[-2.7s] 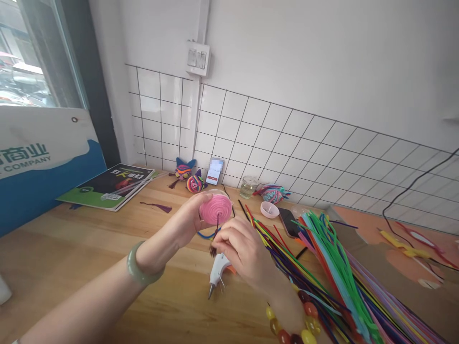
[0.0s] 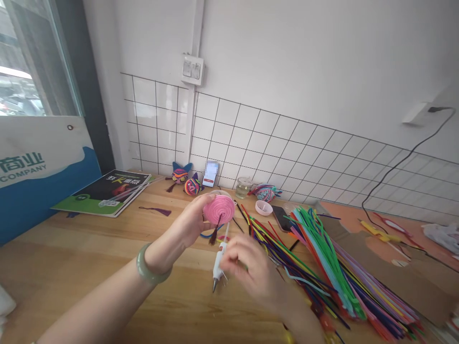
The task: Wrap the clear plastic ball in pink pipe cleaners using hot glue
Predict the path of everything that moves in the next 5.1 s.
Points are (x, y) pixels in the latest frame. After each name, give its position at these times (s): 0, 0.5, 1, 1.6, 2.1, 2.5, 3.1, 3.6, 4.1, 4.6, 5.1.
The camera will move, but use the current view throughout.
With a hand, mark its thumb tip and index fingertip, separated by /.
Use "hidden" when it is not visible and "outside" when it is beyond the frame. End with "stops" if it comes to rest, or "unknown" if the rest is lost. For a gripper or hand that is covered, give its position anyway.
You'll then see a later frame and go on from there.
clear plastic ball with pink wrapping and tassel: (218, 207) (214, 203) (226, 220) (217, 205) (228, 220) (225, 212) (228, 221) (220, 208) (227, 210) (221, 204) (215, 197)
left hand: (215, 196)/(222, 198) (208, 191)/(220, 193) (224, 205)/(235, 212) (212, 195)/(222, 195) (223, 207)/(235, 212) (219, 201)/(232, 205) (228, 212)/(237, 219) (215, 195)/(224, 201) (230, 205)/(219, 186) (220, 195)/(211, 184) (211, 188)/(208, 178)
right hand: (224, 261)/(223, 272) (236, 277)/(231, 272) (235, 219)/(229, 217) (220, 307)/(220, 312) (230, 232)/(230, 209) (240, 240)/(238, 245) (223, 230)/(223, 215) (236, 242)/(232, 248) (213, 229)/(209, 216) (214, 250)/(207, 258) outside/(236, 343)

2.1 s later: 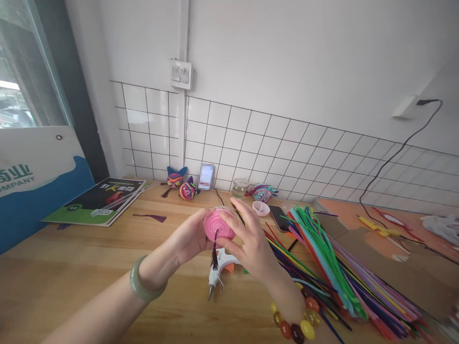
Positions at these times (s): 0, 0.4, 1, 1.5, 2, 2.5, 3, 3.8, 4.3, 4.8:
clear plastic ball with pink wrapping and tassel: (219, 225) (216, 216) (220, 226) (211, 212) (218, 214) (212, 208) (205, 201) (219, 213) (211, 204) (219, 213)
left hand: (214, 211)/(227, 216) (210, 205)/(224, 208) (220, 216)/(229, 223) (205, 200)/(216, 205) (219, 209)/(210, 190) (210, 199)/(203, 187) (200, 192)/(198, 182) (213, 207)/(211, 188) (204, 196)/(203, 183) (214, 206)/(209, 189)
right hand: (221, 237)/(220, 213) (231, 244)/(229, 250) (214, 235)/(213, 220) (228, 247)/(224, 253) (204, 235)/(201, 221) (207, 256)/(200, 265) outside (215, 259)/(215, 283) (241, 335)/(241, 335) (211, 247)/(203, 260)

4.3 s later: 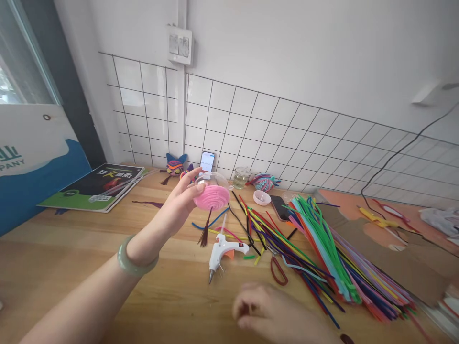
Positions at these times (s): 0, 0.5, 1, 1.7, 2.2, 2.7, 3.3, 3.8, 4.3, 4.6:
clear plastic ball with pink wrapping and tassel: (212, 191) (221, 201) (215, 196) (223, 207) (222, 208) (225, 213) stops
left hand: (205, 183)/(204, 169) (216, 193)/(211, 176) (212, 189)/(206, 176) (219, 197)/(220, 189) (217, 196)/(221, 191) (224, 203)/(222, 196) (227, 209)/(220, 201) (223, 204)/(217, 195) (234, 214)/(218, 197) (231, 210)/(215, 195)
right hand: (241, 318)/(241, 319) (213, 236)/(204, 248) (214, 340)/outside (239, 210)/(237, 201) (259, 206)/(256, 216) (237, 225)/(235, 220) (232, 215)/(227, 220) (268, 228)/(268, 244) (237, 223)/(232, 226) (261, 213)/(257, 219)

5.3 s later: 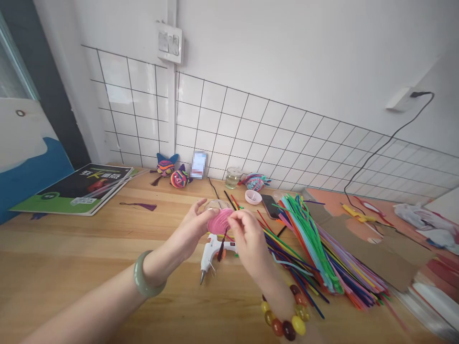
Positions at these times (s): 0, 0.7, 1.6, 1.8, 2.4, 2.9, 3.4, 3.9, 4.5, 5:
clear plastic ball with pink wrapping and tassel: (219, 216) (206, 203) (212, 204) (213, 206) (219, 202) (223, 196) (217, 198) (213, 198) stops
left hand: (217, 207)/(208, 199) (201, 193)/(211, 192) (214, 200)/(203, 180) (216, 202)/(205, 181) (199, 181)/(210, 187) (200, 182)/(186, 204) (212, 196)/(201, 181) (205, 189)/(202, 178) (211, 196)/(211, 188) (209, 194)/(207, 187)
right hand: (233, 218)/(230, 223) (278, 314)/(261, 267) (220, 202)/(222, 185) (219, 204)/(221, 185) (231, 193)/(221, 191) (235, 188)/(218, 193) (227, 193)/(210, 193) (224, 190)/(215, 191) (217, 199)/(227, 183) (224, 193)/(229, 181)

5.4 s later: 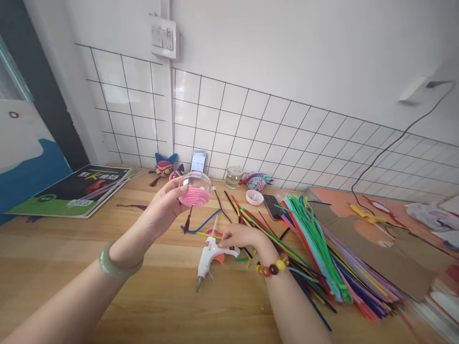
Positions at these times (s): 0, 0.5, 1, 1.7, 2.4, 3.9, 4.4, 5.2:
clear plastic ball with pink wrapping and tassel: (195, 189) (193, 187) (186, 183) (193, 185) (170, 173) (185, 183) stops
white hot glue gun: (211, 251) (209, 249) (248, 187) (262, 194) (229, 210) (198, 253) stops
bundle of multicolored pipe cleaners: (319, 247) (319, 247) (319, 247) (319, 247) (319, 247) (313, 254) (310, 254) (319, 254)
left hand: (190, 185)/(196, 177) (186, 182)/(193, 176) (180, 175)/(189, 173) (189, 186)/(188, 171) (169, 172)/(166, 163) (185, 179)/(186, 172) stops
right hand: (219, 249)/(230, 250) (212, 254)/(227, 250) (249, 194)/(247, 195) (258, 206)/(248, 203) (230, 212)/(224, 222) (314, 250)/(305, 241) (307, 241)/(307, 244) (279, 228)/(277, 226)

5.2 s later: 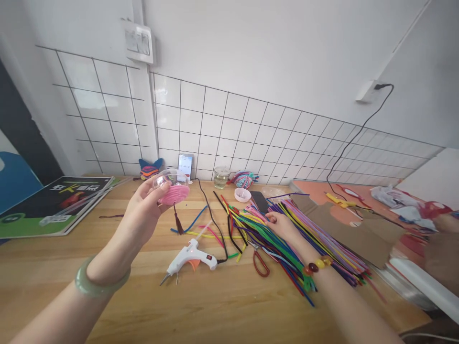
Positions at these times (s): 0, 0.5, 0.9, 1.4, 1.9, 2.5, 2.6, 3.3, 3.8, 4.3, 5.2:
clear plastic ball with pink wrapping and tassel: (171, 187) (173, 188) (173, 188) (178, 190) (179, 191) (177, 193) (179, 194) (187, 198) (192, 203) (194, 205) (190, 207)
single pink pipe cleaner: hidden hidden (262, 213) (253, 208) (238, 190) (212, 196) (208, 202) (212, 204) (222, 217) (226, 225) (224, 223)
left hand: (172, 182)/(172, 175) (173, 184)/(172, 177) (174, 184)/(173, 176) (177, 186)/(177, 180) (177, 187)/(178, 180) (176, 188)/(180, 182) (178, 188)/(182, 182) (185, 193)/(182, 181) (184, 192)/(188, 186) (188, 196)/(190, 186) (193, 201)/(188, 193)
right hand: (266, 221)/(265, 219) (265, 220)/(263, 222) (266, 215)/(265, 219) (252, 217)/(255, 212) (239, 191)/(235, 192) (215, 199)/(207, 199) (212, 202)/(205, 203) (210, 204)/(204, 207) (211, 202)/(211, 211) (209, 204)/(210, 211) (206, 207)/(205, 210)

